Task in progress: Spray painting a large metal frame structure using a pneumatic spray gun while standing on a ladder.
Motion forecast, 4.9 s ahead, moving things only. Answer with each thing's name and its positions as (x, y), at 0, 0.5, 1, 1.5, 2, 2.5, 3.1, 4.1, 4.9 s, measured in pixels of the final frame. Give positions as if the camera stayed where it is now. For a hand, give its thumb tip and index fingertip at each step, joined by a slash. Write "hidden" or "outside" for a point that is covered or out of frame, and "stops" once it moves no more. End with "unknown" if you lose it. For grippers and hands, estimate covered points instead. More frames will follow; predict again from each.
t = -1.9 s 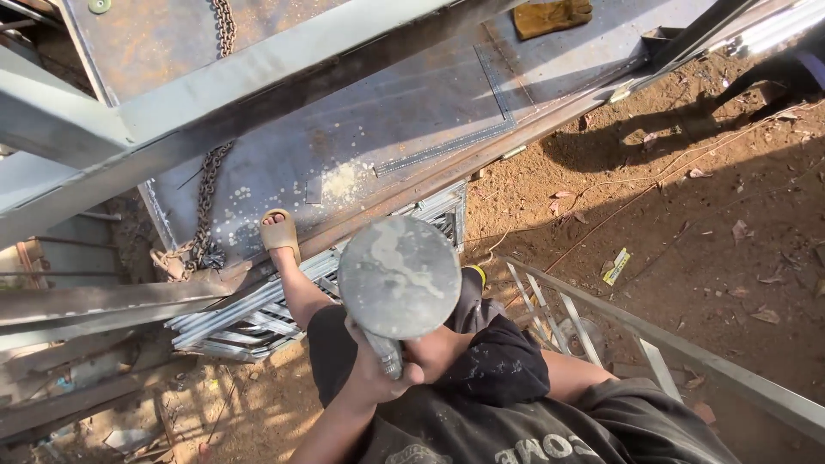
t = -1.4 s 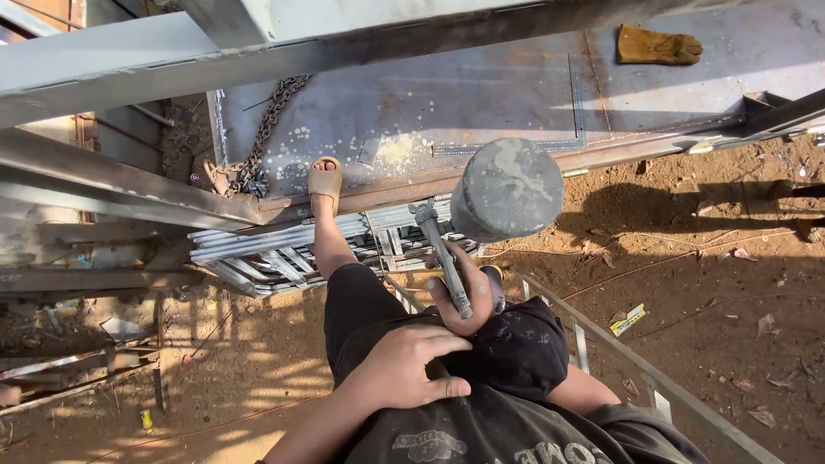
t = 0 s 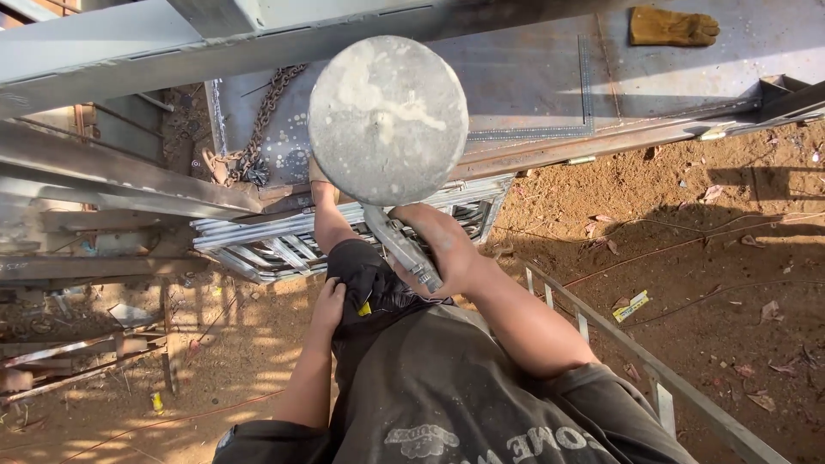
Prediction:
gray pneumatic spray gun with paint cup: (387, 155) (629, 139) (397, 171) (604, 160) (489, 179) (712, 147) (675, 129) (822, 125) outside
right hand: (399, 259)/(395, 213) (513, 213)/(521, 198) (408, 263)/(405, 226) (502, 230)/(511, 216) (466, 266)/(464, 236) (582, 217)/(596, 204) (571, 221)/(581, 204) (680, 182)/(687, 170) (745, 163)/(803, 114)

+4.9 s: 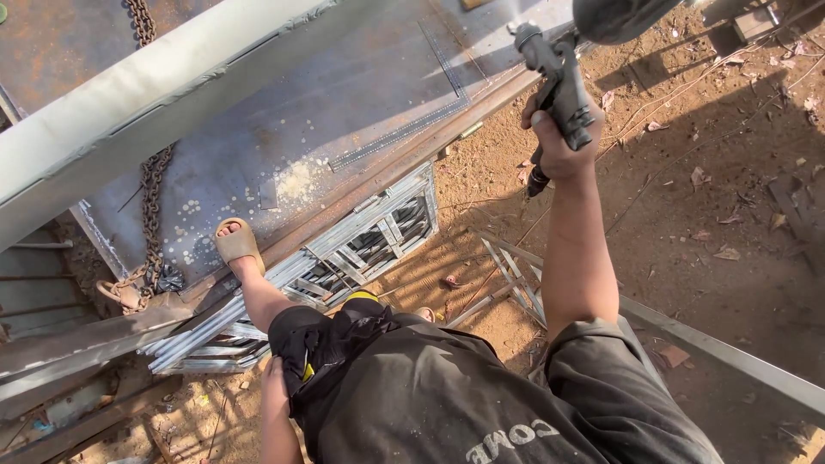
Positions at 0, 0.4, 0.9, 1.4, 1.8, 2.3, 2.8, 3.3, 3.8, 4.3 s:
gray pneumatic spray gun with paint cup: (583, 45) (586, 38) (565, 47) (569, 76) (375, 249) (345, 291) (283, 151) (271, 227) (227, 293) outside
left hand: (278, 359)/(287, 355) (279, 357)/(289, 362) (276, 360)/(287, 365) (287, 355)/(290, 344) (337, 341)/(349, 313) (299, 387)/(306, 333) (454, 330)/(452, 320) (322, 364)/(242, 328) (223, 364)/(167, 349) outside
right hand: (537, 110)/(558, 51) (548, 102)/(567, 64) (522, 126)/(517, 99) (503, 174)/(529, 110) (425, 371)/(371, 314) (407, 378)/(376, 347) (312, 260)/(294, 249) (289, 362)/(268, 295) (282, 399)/(235, 311) (308, 379)/(257, 315)

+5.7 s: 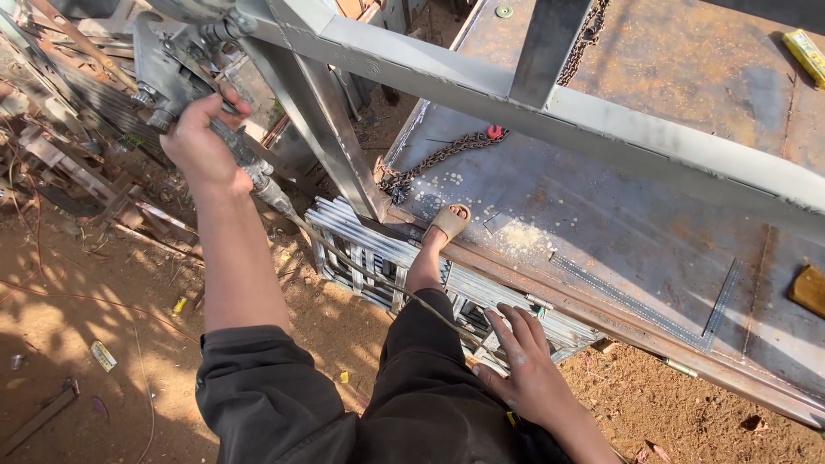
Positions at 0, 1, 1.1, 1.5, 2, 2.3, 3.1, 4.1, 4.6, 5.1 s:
gray pneumatic spray gun with paint cup: (193, 58) (248, 50) (293, 64) (271, 71) (252, 68) (411, 110) (550, 176) (572, 234) (700, 130) (809, 156)
left hand: (224, 105)/(217, 84) (274, 129)/(267, 106) (307, 150)/(301, 129) (291, 157)/(286, 139) (274, 160)/(263, 136) (380, 206)/(403, 180) (502, 314)/(472, 233) (516, 449)/(542, 443) (450, 369)/(455, 372) (431, 332)/(435, 334)
right hand: (475, 369)/(489, 310) (473, 371)/(486, 316) (473, 371)/(485, 315) (473, 373)/(485, 319) (474, 371)/(484, 318) (471, 373)/(482, 320) (507, 377)/(550, 286) (508, 323)/(503, 272) (555, 243)/(601, 170) (603, 242)/(661, 194)

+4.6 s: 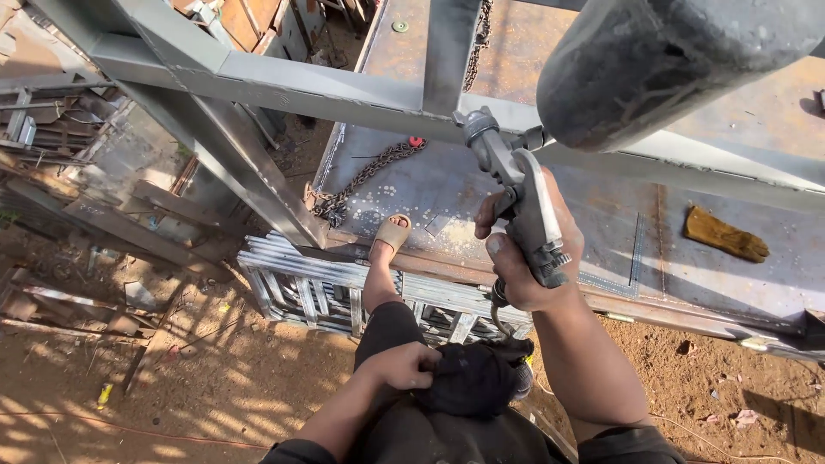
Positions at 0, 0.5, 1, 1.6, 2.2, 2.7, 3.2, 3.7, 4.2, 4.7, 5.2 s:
gray pneumatic spray gun with paint cup: (593, 116) (676, 124) (716, 151) (603, 131) outside outside (766, 218) outside outside outside outside
left hand: (426, 378)/(432, 380) (399, 346)/(403, 347) (398, 344)/(401, 349) (398, 342)/(400, 346) (398, 339)/(398, 347) (396, 336)/(390, 345) (394, 336)/(388, 344) stops
right hand: (498, 237)/(522, 163) (538, 227)/(575, 176) (581, 241)/(602, 219) (535, 251)/(552, 192) (652, 264)/(718, 220) (672, 268)/(749, 251) (627, 291)/(640, 265) (746, 286)/outside (709, 312)/(759, 267) outside (787, 295)/outside

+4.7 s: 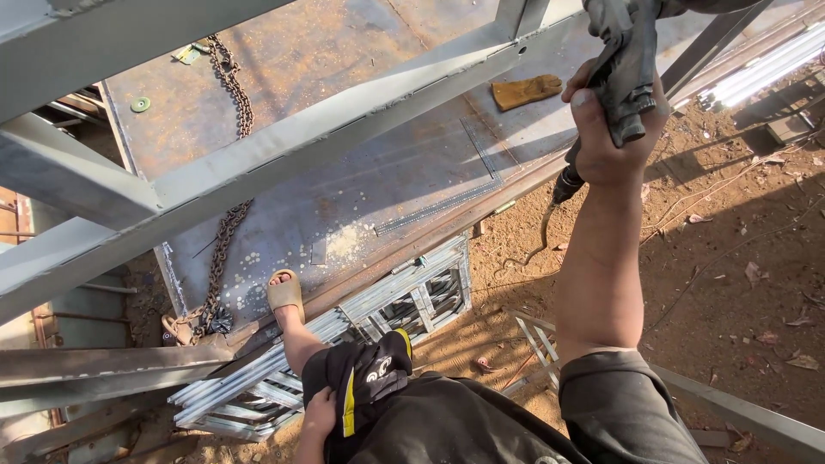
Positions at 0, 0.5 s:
gray pneumatic spray gun with paint cup: (632, 45) (532, 70)
right hand: (578, 91)/(591, 60) (501, 167)/(505, 115)

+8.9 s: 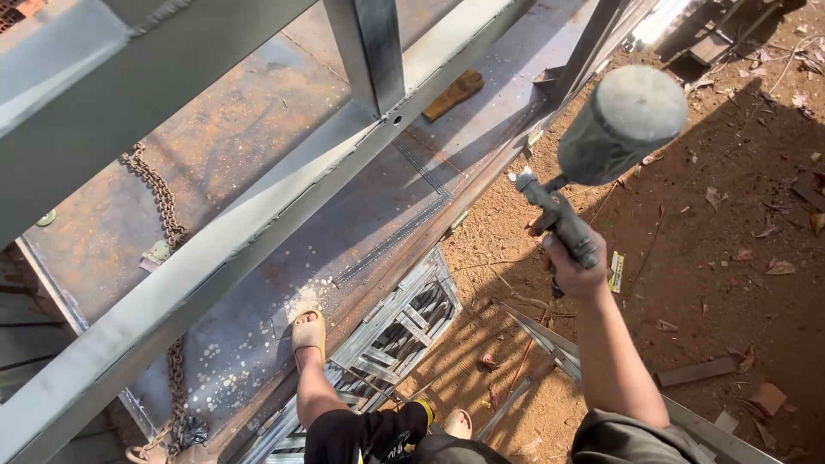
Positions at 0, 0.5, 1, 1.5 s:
gray pneumatic spray gun with paint cup: (596, 152) (369, 403) outside outside
right hand: (550, 235)/(541, 231) outside/(408, 434) outside outside

